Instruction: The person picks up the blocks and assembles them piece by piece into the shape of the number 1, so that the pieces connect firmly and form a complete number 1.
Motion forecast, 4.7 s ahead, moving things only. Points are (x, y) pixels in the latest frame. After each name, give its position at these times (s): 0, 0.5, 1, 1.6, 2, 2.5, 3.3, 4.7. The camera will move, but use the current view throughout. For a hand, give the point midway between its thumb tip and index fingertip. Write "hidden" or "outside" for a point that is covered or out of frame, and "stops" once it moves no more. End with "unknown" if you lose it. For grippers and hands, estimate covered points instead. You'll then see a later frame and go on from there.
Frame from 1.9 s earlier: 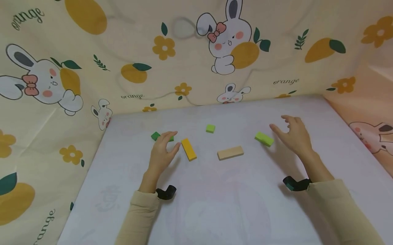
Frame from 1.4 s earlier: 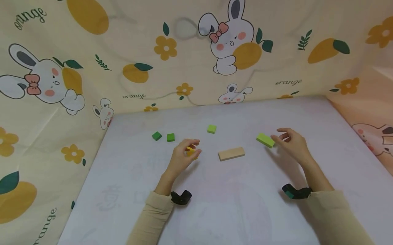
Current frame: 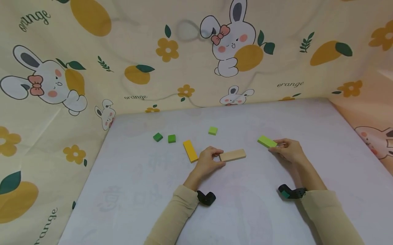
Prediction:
long natural wood block: (233, 156) (233, 157) (233, 160) (230, 173) (227, 180) (226, 187) stops
left hand: (228, 157) (228, 159) (228, 163) (224, 175) (221, 182) (221, 188) stops

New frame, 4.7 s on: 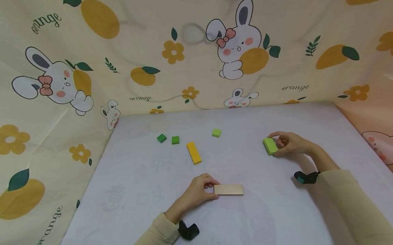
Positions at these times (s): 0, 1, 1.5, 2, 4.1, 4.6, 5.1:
light green rectangular block: (270, 146) (262, 152) (252, 158) (246, 164) (227, 175) stops
right hand: (275, 146) (266, 153) (256, 160) (250, 165) (231, 176) stops

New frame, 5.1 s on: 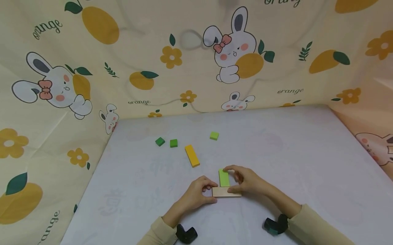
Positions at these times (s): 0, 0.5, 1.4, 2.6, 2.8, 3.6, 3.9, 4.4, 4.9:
long yellow block: (192, 156) (192, 156) (192, 156) (192, 155) (192, 155) (197, 154) (202, 154) (209, 154) (213, 154)
left hand: (221, 193) (215, 179) (199, 158) (194, 156) (194, 156) (199, 155) (204, 155) (211, 154) (216, 155)

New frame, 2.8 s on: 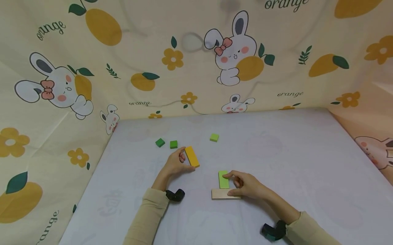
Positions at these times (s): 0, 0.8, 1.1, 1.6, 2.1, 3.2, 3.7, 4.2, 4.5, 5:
long yellow block: (192, 157) (196, 156) (202, 156) (208, 155) (213, 156) (221, 158) stops
left hand: (194, 158) (199, 156) (204, 156) (210, 156) (216, 156) (223, 158) (223, 159) (223, 158) (223, 157) (222, 154)

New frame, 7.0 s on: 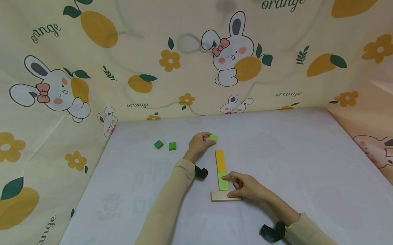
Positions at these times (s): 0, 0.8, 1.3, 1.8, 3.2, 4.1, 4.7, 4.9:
small light green square block: (213, 138) (217, 140) (219, 142) (219, 144) stops
left hand: (217, 138) (220, 140) (222, 143) (223, 144) (223, 143) (212, 142) (201, 143) (196, 144)

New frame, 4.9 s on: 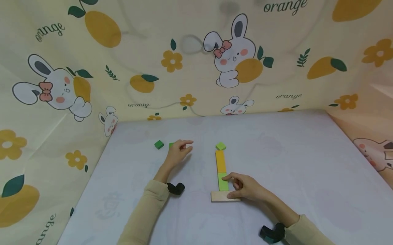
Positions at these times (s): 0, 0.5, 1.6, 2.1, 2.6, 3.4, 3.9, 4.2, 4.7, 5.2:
small green square block: (171, 145) (171, 145) (171, 145) (173, 146) (176, 146) (184, 146) (190, 145) (193, 145) (197, 145) (201, 145)
left hand: (196, 145) (188, 144) (176, 145) (175, 147) (179, 147) (187, 147) (193, 147) (196, 146) (200, 146) (204, 147)

